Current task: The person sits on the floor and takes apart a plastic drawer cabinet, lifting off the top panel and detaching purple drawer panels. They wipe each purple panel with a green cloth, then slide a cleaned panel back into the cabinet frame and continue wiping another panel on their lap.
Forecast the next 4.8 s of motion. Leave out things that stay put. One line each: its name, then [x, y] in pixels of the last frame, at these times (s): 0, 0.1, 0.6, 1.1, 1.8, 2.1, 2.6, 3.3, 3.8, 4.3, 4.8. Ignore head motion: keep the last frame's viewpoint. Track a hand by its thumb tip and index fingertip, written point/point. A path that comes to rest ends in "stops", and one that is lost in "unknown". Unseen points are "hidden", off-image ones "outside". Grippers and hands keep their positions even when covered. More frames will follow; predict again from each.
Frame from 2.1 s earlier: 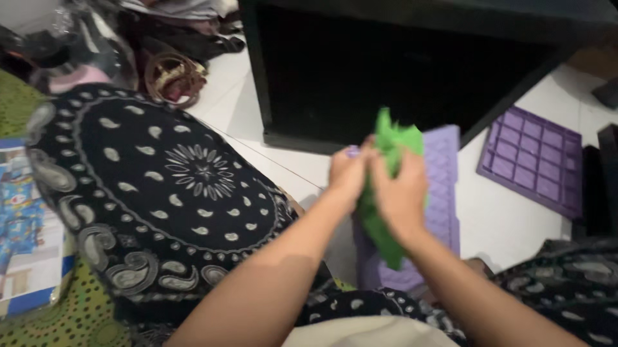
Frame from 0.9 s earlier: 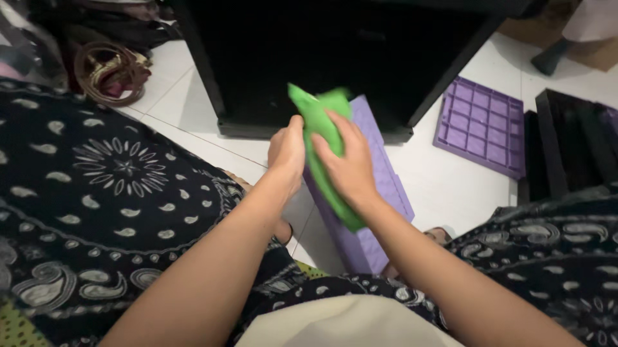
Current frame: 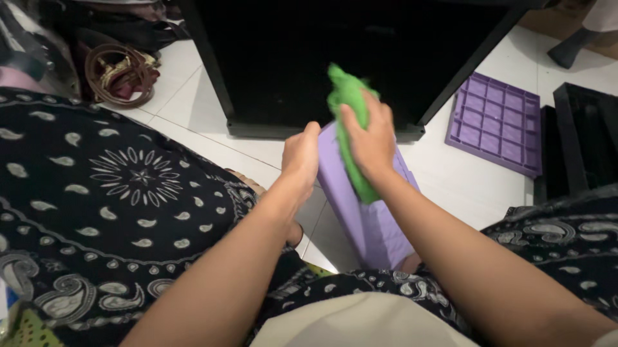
purple quilted door panel: [369, 198] [361, 185] [348, 156] [343, 142] [350, 147] [361, 150] [370, 181] [371, 170] [375, 164] [389, 165] [390, 164]
green cloth: [353, 133] [384, 157] [330, 150] [345, 176] [349, 160] [387, 171] [425, 159] [414, 152] [380, 149] [389, 155] [370, 171]
left hand: [316, 126]/[327, 148] [314, 128]/[326, 146] [318, 122]/[323, 131] [313, 117]/[322, 128] [328, 125]/[329, 133] [347, 155]/[347, 151] [334, 164]/[333, 168] [289, 157]/[251, 152] [345, 124]/[328, 130] [366, 144]/[369, 133] [353, 158]/[356, 143]
right hand: [347, 115]/[366, 98] [379, 137]/[396, 126] [334, 153]/[349, 123] [338, 153]/[352, 129] [340, 156]/[353, 130] [390, 146]/[394, 135] [422, 126]/[416, 133] [392, 132]/[399, 105] [368, 147]/[372, 103] [365, 171]/[391, 127] [360, 176]/[382, 142]

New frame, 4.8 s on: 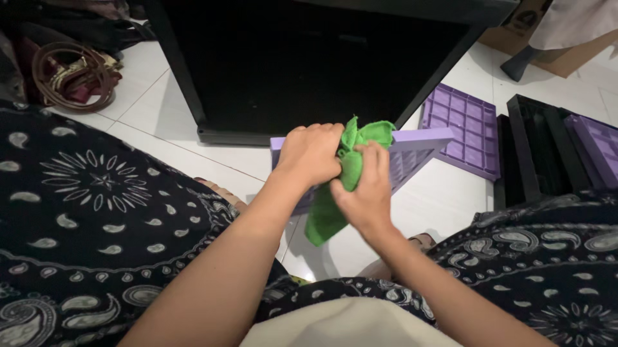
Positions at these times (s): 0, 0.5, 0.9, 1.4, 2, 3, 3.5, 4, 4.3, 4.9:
purple quilted door panel: [367, 166] [352, 170] [350, 169] [365, 168] [363, 162] [383, 145] [359, 143] [358, 145] [373, 140] [373, 120]
green cloth: [348, 173] [370, 180] [363, 196] [408, 178] [400, 176] [336, 177] [396, 160] [443, 159] [473, 152] [382, 141]
left hand: [331, 160]/[333, 146] [330, 156]/[332, 143] [328, 157]/[333, 142] [356, 166]/[350, 151] [346, 160]/[339, 146] [318, 149]/[328, 130] [320, 143]/[306, 131] [312, 139]/[302, 131] [321, 156]/[317, 123] [344, 123]/[333, 89]
right hand: [339, 178]/[359, 145] [357, 172]/[362, 143] [359, 172]/[355, 143] [424, 136]/[420, 128] [393, 150]/[395, 125] [330, 156]/[333, 117] [384, 146]/[381, 114] [430, 141]/[437, 114] [442, 124]/[444, 95] [369, 122]/[357, 89]

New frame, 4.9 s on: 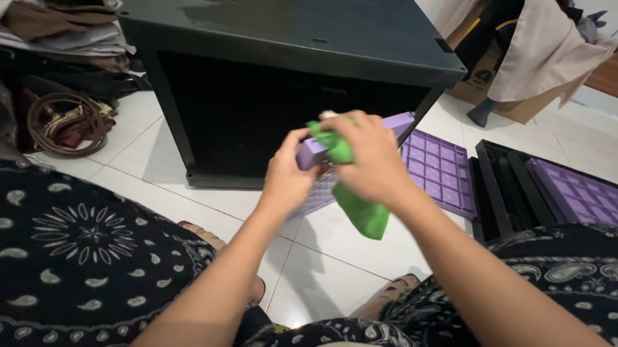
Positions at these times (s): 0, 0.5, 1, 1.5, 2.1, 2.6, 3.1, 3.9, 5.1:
purple quilted door panel: [348, 162] [347, 171] [323, 185] [328, 193] [339, 181] [333, 195] [322, 194] [334, 177] [236, 138]
green cloth: [353, 183] [312, 167] [347, 172] [350, 239] [382, 188] [379, 220] [364, 264] [344, 260] [344, 260]
left hand: [321, 165]/[310, 135] [324, 173]/[323, 158] [320, 167]/[320, 167] [304, 154]/[314, 168] [306, 163]/[315, 172] [284, 148]/[296, 166] [255, 144]/[280, 152] [215, 209]/[220, 217] [190, 134]/[175, 143]
right hand: [344, 164]/[331, 136] [323, 189]/[296, 155] [341, 163]/[350, 120] [354, 194]/[364, 173] [421, 123]/[400, 124] [404, 151]/[384, 155] [388, 204]/[379, 213] [455, 155]/[429, 153] [162, 80]/[207, 79]

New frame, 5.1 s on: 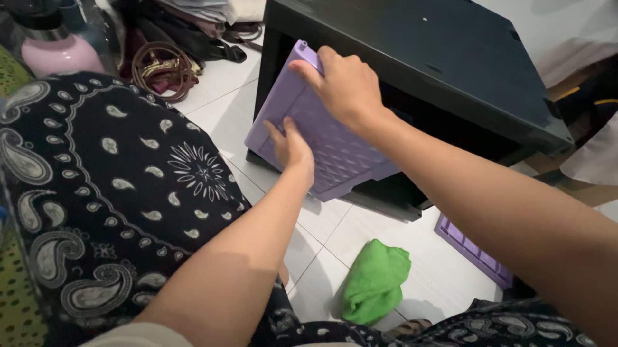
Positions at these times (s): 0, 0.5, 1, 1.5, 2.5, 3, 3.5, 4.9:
purple quilted door panel: [326, 135] [324, 134] [337, 140] [340, 140] [337, 122] [335, 121] [331, 131] [342, 161]
black plastic cabinet: [396, 96] [396, 96] [396, 96] [396, 96] [396, 96] [396, 96] [396, 96] [423, 90]
left hand: [286, 119]/[266, 122] [289, 124]/[271, 125] [289, 34]/[284, 42] [272, 28]/[277, 35] [266, 23]/[270, 23] [262, 25]/[269, 32] [267, 22]/[264, 26] [278, 43]/[282, 54]
right hand: [291, 67]/[323, 75] [281, 59]/[314, 68] [292, 76]/[303, 66] [284, 78]/[308, 68] [334, 92]/[344, 75] [332, 88]/[340, 71] [321, 59]/[305, 4] [308, 61]/[308, 13]

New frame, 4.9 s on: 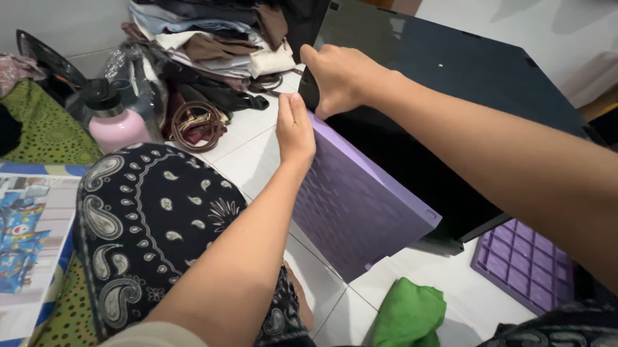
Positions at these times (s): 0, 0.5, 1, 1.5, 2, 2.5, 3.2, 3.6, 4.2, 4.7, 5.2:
purple quilted door panel: [355, 200] [413, 268] [440, 304] [443, 300] [444, 299] [447, 295] [447, 295] [447, 295] [447, 295] [447, 295] [428, 283]
black plastic cabinet: [435, 125] [448, 151] [461, 149] [466, 143] [481, 138] [481, 134] [481, 135] [480, 137] [478, 142] [473, 145] [465, 139]
left hand: [296, 95]/[300, 103] [344, 152]/[341, 165] [356, 168]/[363, 177] [369, 167]/[361, 113] [361, 172]/[365, 109] [377, 167]/[340, 113] [370, 171]/[336, 110] [388, 167]/[346, 109] [388, 168]/[350, 104] [388, 170]/[355, 105] [380, 173]/[344, 106]
right hand: [323, 109]/[321, 69] [382, 168]/[353, 114] [393, 181]/[382, 125] [385, 170]/[384, 121] [384, 168]/[377, 114] [386, 170]/[381, 134] [401, 138]/[390, 77] [386, 169]/[383, 110] [396, 160]/[385, 114] [388, 165]/[379, 113] [429, 284]/[442, 249]

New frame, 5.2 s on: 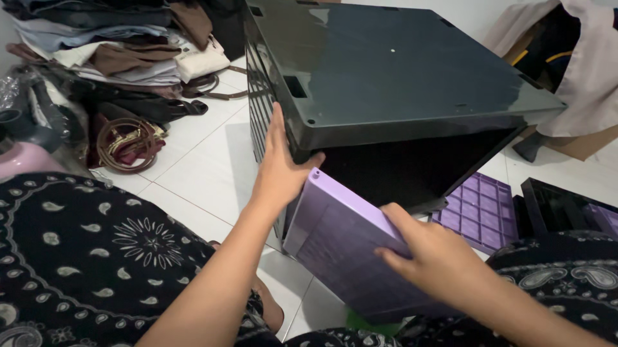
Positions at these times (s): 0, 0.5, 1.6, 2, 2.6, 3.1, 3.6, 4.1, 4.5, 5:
purple quilted door panel: [372, 251] [369, 211] [374, 212] [378, 212] [378, 209] [376, 209] [375, 208] [378, 212] [380, 213] [375, 209]
left hand: [319, 159]/[271, 101] [297, 161]/[290, 142] [309, 160]/[316, 132] [313, 160]/[315, 132] [314, 159]/[315, 128] [309, 158]/[310, 124] [307, 158]/[312, 125] [306, 156]/[310, 125] [307, 159]/[311, 124] [310, 166]/[305, 126]
right hand: [376, 252]/[385, 217] [380, 199]/[370, 158] [381, 197]/[372, 160] [379, 197]/[371, 161] [352, 188]/[349, 158] [351, 186]/[345, 163] [347, 183]/[343, 159] [342, 183]/[344, 161] [342, 181]/[343, 160] [350, 177]/[359, 153]

